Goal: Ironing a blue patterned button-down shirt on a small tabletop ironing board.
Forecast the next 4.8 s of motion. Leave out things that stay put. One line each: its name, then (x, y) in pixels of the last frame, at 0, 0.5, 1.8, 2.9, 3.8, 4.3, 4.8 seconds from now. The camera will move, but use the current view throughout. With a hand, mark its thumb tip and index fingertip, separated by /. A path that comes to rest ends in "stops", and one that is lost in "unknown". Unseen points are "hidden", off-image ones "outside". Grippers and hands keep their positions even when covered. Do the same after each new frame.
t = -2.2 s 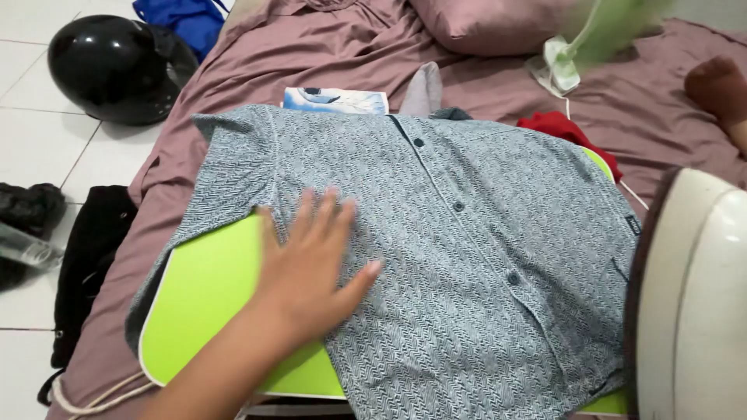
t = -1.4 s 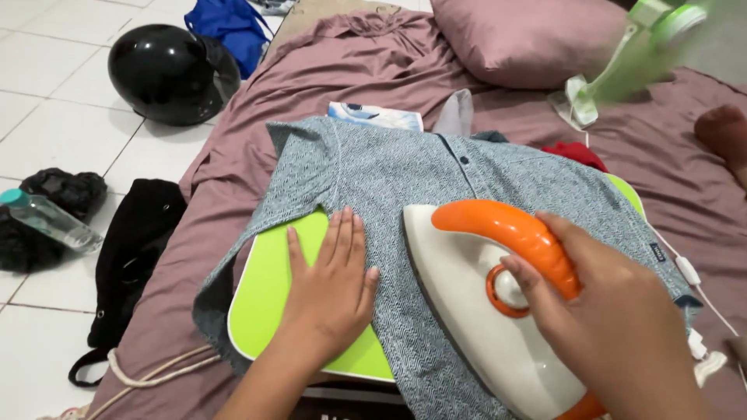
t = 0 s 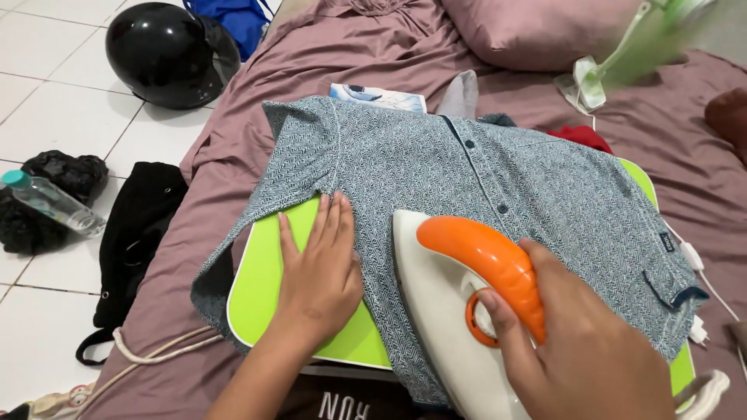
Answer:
white and orange iron: (479, 309) (476, 295) (482, 293) (502, 324) (493, 309) (484, 299) (487, 306)
left hand: (352, 258)/(340, 199) (351, 257)/(339, 200) (352, 256)/(340, 198) (354, 257)/(342, 200) (371, 255)/(346, 200) (369, 246)/(344, 199) (366, 248)/(345, 200)
right hand: (490, 301)/(532, 244) (475, 257)/(518, 214) (482, 265)/(484, 198) (523, 320)/(538, 252) (500, 280)/(507, 207) (482, 278)/(484, 204) (496, 290)/(499, 216)

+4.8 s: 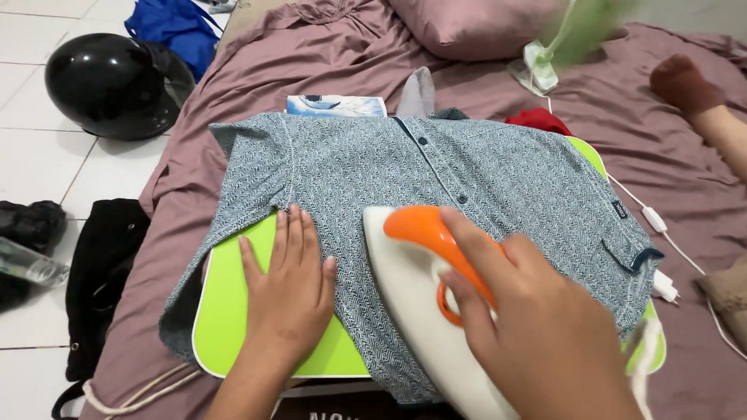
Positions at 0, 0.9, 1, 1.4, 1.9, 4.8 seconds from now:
white and orange iron: (444, 303) (437, 325) (435, 320) (410, 269) (492, 327) (586, 275)
blue patterned button-down shirt: (414, 233) (414, 233) (414, 233) (414, 233) (414, 233) (367, 271)
left hand: (329, 260)/(302, 215) (326, 260)/(302, 216) (325, 261)/(301, 216) (325, 259)/(301, 214) (324, 261)/(302, 215) (314, 221)/(278, 161)
right hand: (450, 286)/(445, 213) (464, 332)/(455, 262) (453, 318)/(446, 244) (404, 223)/(403, 154) (521, 333)/(519, 262) (607, 257)/(624, 213)

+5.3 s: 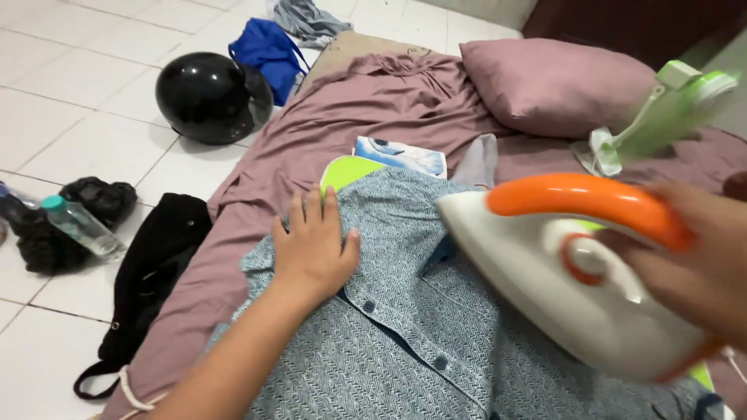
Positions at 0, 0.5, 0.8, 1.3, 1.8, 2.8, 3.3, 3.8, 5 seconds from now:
white and orange iron: (576, 316) (478, 250) (475, 256) (479, 248) (474, 253) (472, 245) (475, 245) (472, 238) (479, 253)
left hand: (353, 234)/(325, 188) (344, 230)/(325, 185) (341, 227)/(326, 184) (342, 222)/(324, 181) (342, 222)/(321, 180) (341, 221)/(319, 177) (341, 220)/(319, 178) (343, 221)/(318, 180) (335, 220)/(316, 180)

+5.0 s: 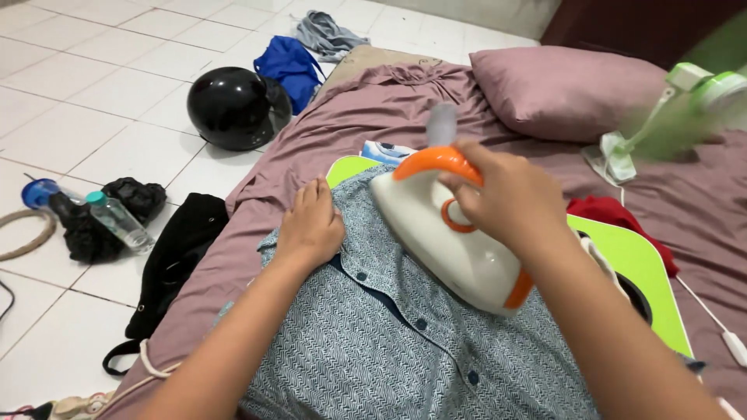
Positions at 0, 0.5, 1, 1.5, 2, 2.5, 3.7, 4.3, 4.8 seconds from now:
white and orange iron: (453, 231) (454, 243) (452, 242) (453, 245) (445, 237) (444, 232) (578, 338) (632, 383) (705, 373)
blue patterned button-down shirt: (409, 309) (409, 309) (409, 309) (409, 309) (409, 309) (409, 309) (409, 309) (427, 320) (424, 339)
left hand: (334, 212)/(318, 177) (330, 207)/(313, 177) (332, 211)/(313, 178) (331, 212)/(311, 178) (327, 210)/(307, 176) (326, 209)/(305, 173) (326, 215)/(313, 175) (363, 226)/(323, 182) (337, 339)/(290, 269)
right hand: (437, 187)/(447, 150) (439, 205)/(444, 161) (442, 202)/(450, 162) (440, 204)/(447, 160) (433, 199)/(442, 154) (433, 195)/(442, 151) (584, 286)/(605, 237) (655, 347)/(677, 301) unknown

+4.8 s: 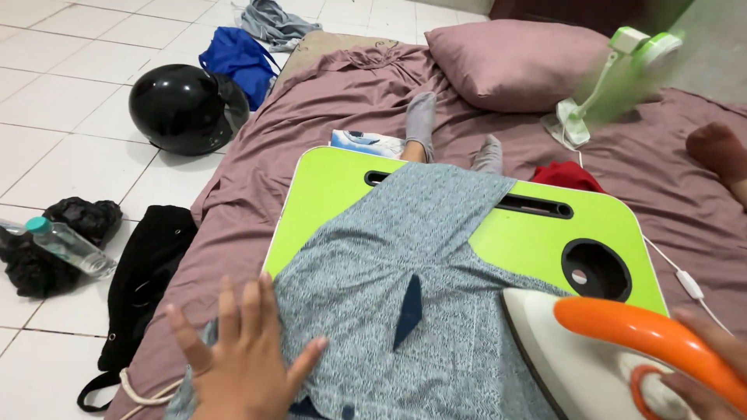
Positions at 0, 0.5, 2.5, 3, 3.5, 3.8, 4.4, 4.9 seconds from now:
white and orange iron: (666, 325) (707, 312) hidden (519, 258) (513, 250) (505, 260) (493, 260) (494, 257)
blue patterned button-down shirt: (403, 327) (431, 314) (445, 346) (431, 342) stops
left hand: (314, 338)/(257, 272) (475, 243)/(453, 188) (354, 306)/(356, 251) (340, 269)/(336, 221) (333, 262)/(331, 217) stops

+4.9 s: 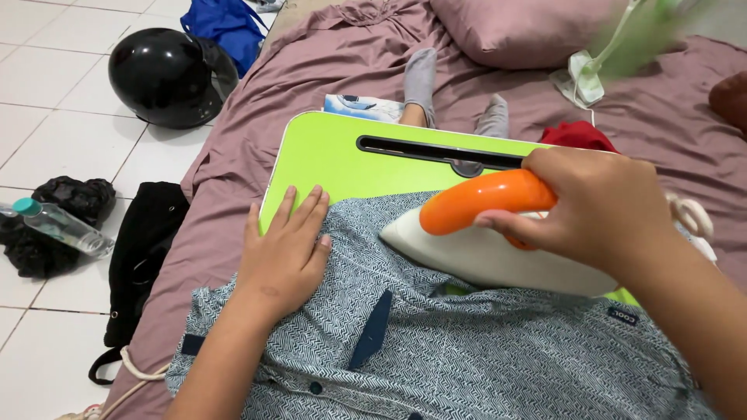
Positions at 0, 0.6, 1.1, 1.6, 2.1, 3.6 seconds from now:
white and orange iron: (500, 231) (547, 241) (584, 234) (586, 231) (567, 234) (560, 230)
right hand: (488, 222)/(544, 189) (542, 226)/(596, 202) (583, 205)/(623, 183) (589, 209)/(623, 180) (575, 218)/(612, 180) (558, 225)/(599, 185)

